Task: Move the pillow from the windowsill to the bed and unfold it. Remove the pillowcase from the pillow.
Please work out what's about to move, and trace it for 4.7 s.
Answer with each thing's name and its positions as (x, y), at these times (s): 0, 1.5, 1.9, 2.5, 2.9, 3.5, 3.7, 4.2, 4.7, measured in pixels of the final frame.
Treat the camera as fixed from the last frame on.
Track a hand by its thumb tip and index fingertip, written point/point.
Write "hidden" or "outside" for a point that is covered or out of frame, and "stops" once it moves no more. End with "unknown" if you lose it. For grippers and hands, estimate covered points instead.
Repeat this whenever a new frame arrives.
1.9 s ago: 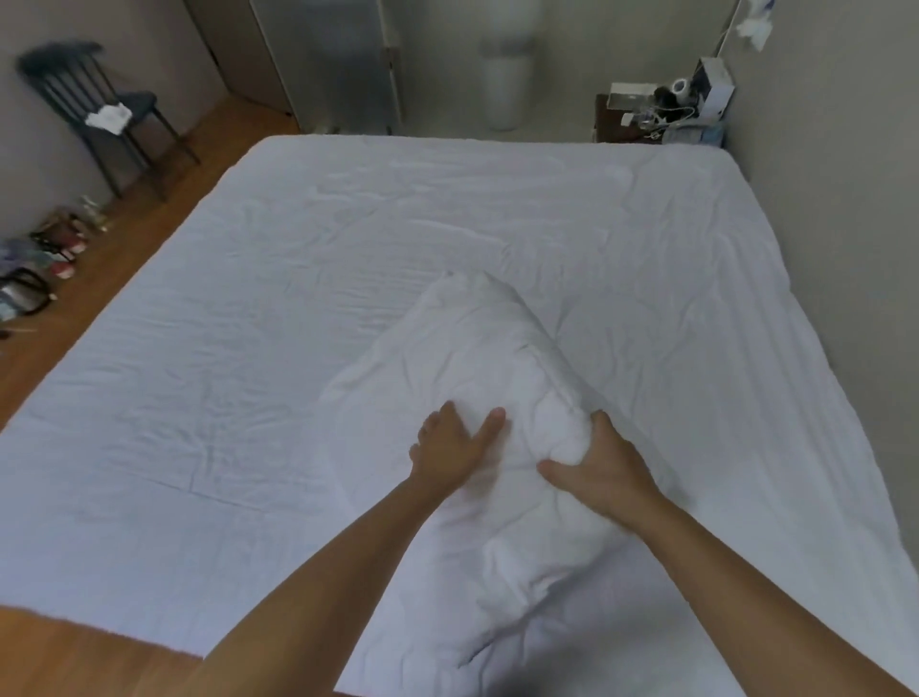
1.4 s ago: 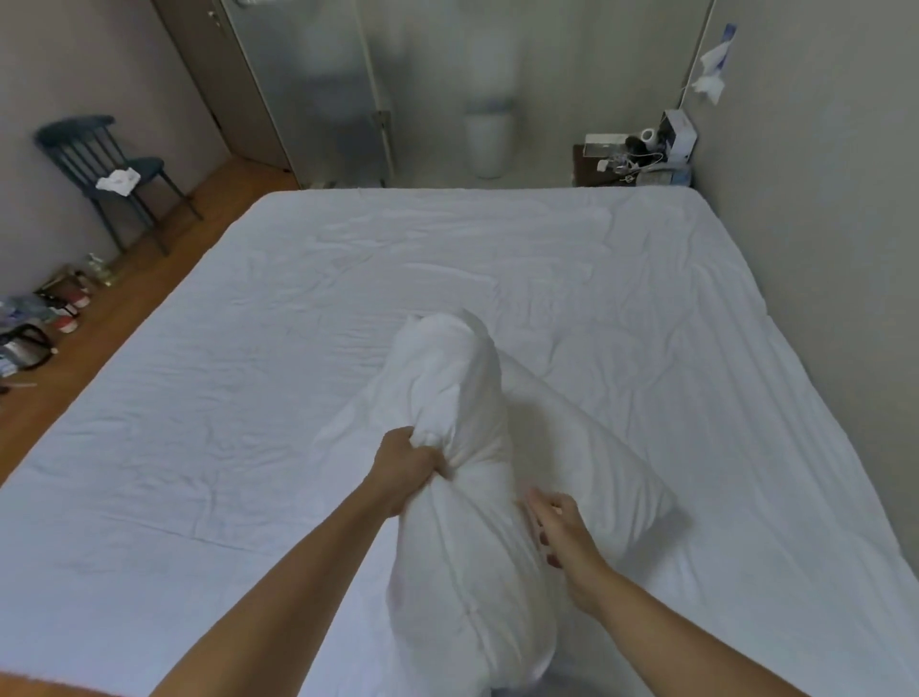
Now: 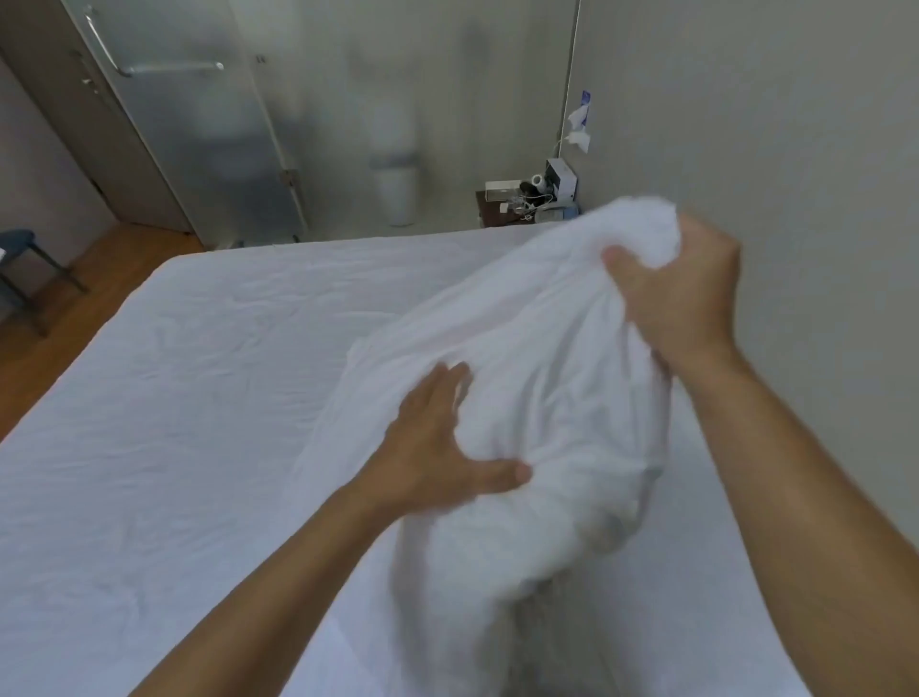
white quilted duvet: (503, 446) (431, 487) (343, 392) (354, 468) (379, 462) (355, 457) (380, 448) (433, 456) (483, 441)
left hand: (526, 477)/(472, 364) (352, 416)/(336, 419) (376, 405)/(338, 381) (408, 530)/(400, 510) (466, 439)/(442, 423) (468, 404)/(426, 399) (544, 445)/(500, 405) (624, 307)/(604, 294) (692, 505)/(620, 463)
right hand: (612, 243)/(637, 251) (516, 427)/(519, 415) (463, 373)/(481, 350) (509, 500)/(541, 492) (475, 456)/(491, 443) (561, 316)/(541, 319) (601, 271)/(590, 278) (572, 396)/(587, 387) (681, 283)/(687, 292)

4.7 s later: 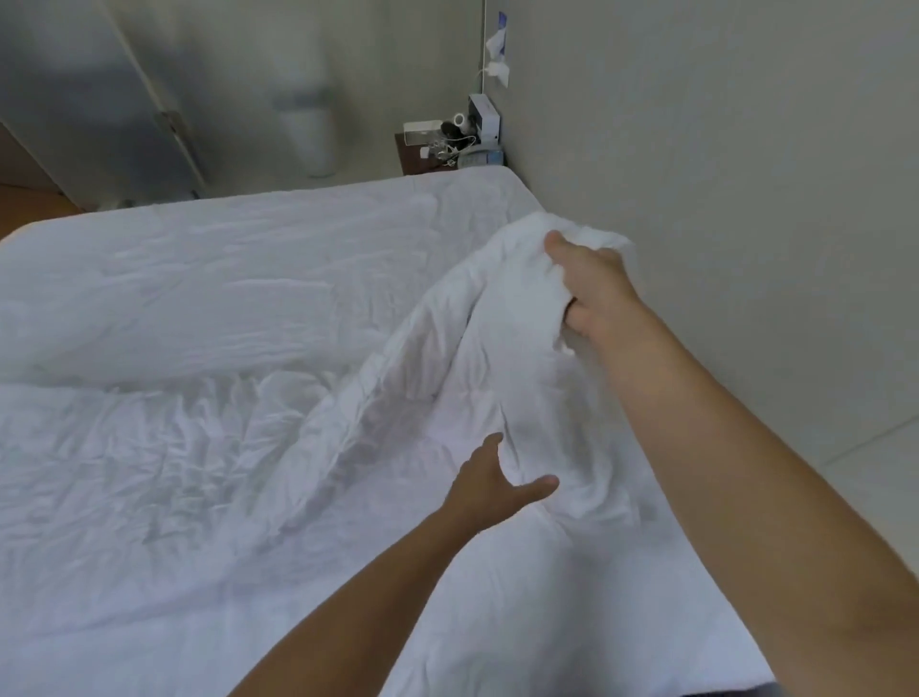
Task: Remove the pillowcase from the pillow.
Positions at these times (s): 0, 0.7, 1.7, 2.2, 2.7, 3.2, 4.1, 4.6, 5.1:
white quilted duvet: (323, 438) (362, 436) (344, 419) (337, 379) (330, 464) (340, 458) (325, 383) (299, 440) (395, 302)
left hand: (561, 483)/(502, 438) (564, 327)/(565, 345) (374, 362)/(354, 349) (342, 301)/(343, 289) (352, 605)/(355, 596) (467, 450)/(437, 453) (487, 349)/(484, 353) (395, 468)/(340, 418) (305, 153)/(285, 163)
right hand: (542, 237)/(551, 248) (543, 446)/(560, 432) (486, 525)/(481, 448) (575, 579)/(585, 537) (563, 429)/(550, 461) (444, 592)/(445, 589) (515, 324)/(474, 359) (484, 470)/(445, 455) (477, 156)/(483, 139)

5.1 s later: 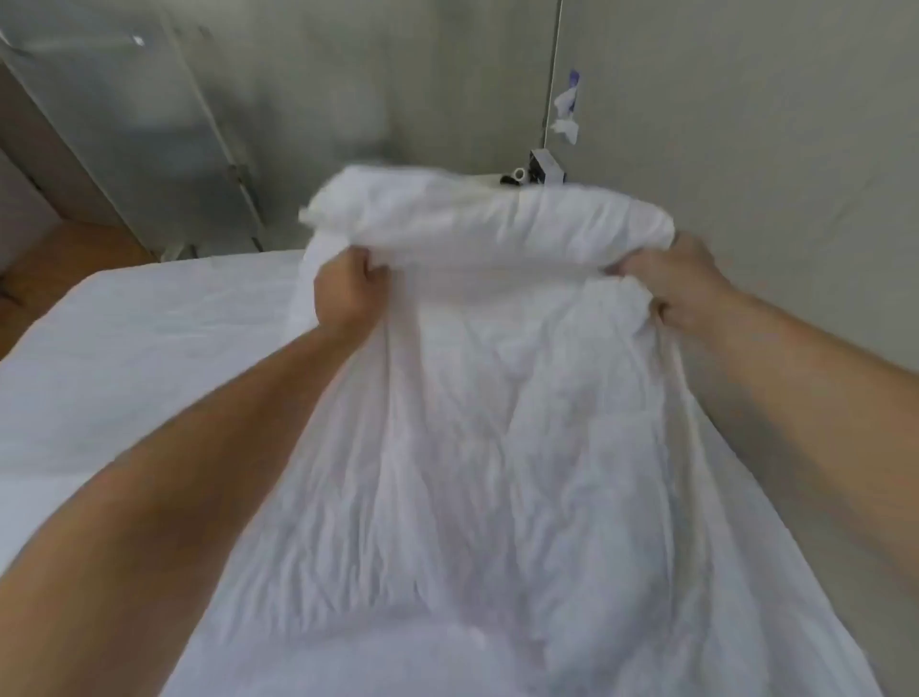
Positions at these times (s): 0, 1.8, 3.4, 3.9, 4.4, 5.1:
white quilted duvet: (474, 446) (525, 448) (374, 536) (356, 556) (338, 576) (298, 588)
left hand: (376, 257)/(352, 264) (589, 512)/(568, 473) unknown
right hand: (597, 278)/(601, 251) (916, 686)/outside (442, 598)/(447, 607) unknown

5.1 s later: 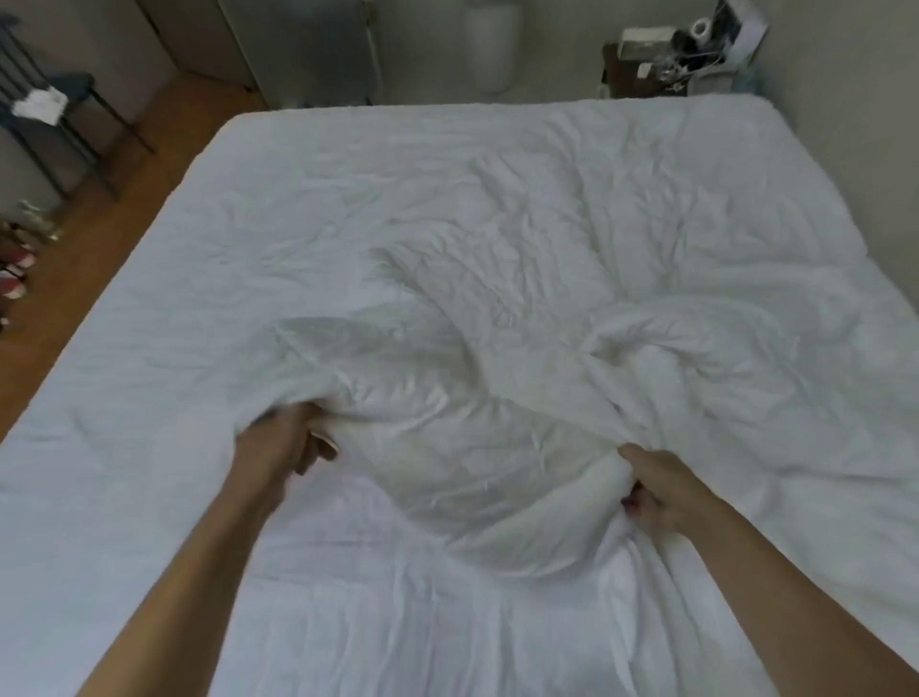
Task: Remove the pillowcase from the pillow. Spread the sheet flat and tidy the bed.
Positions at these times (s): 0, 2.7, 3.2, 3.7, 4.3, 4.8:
white quilted duvet: (553, 395) (459, 433) (352, 453) (108, 507) (103, 498) (18, 463)
right hand: (617, 450)/(610, 462) (443, 589)/(429, 586) (292, 658)/(297, 595) outside outside outside

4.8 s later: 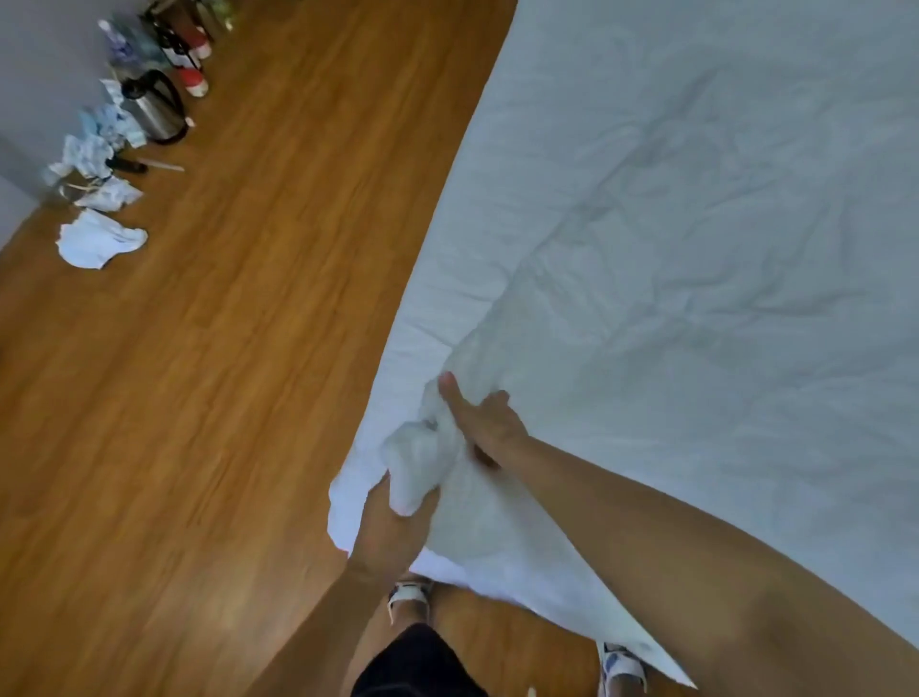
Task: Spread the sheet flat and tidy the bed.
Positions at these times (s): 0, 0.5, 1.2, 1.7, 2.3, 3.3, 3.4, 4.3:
white quilted duvet: (704, 345) (627, 364) (716, 303) (716, 303) (716, 303) outside outside (566, 258)
left hand: (434, 472)/(408, 463) (325, 524)/(328, 538) (898, 566)/(867, 566) outside outside outside outside outside
right hand: (443, 378)/(485, 400) (318, 429)/(350, 416) outside outside outside outside outside outside

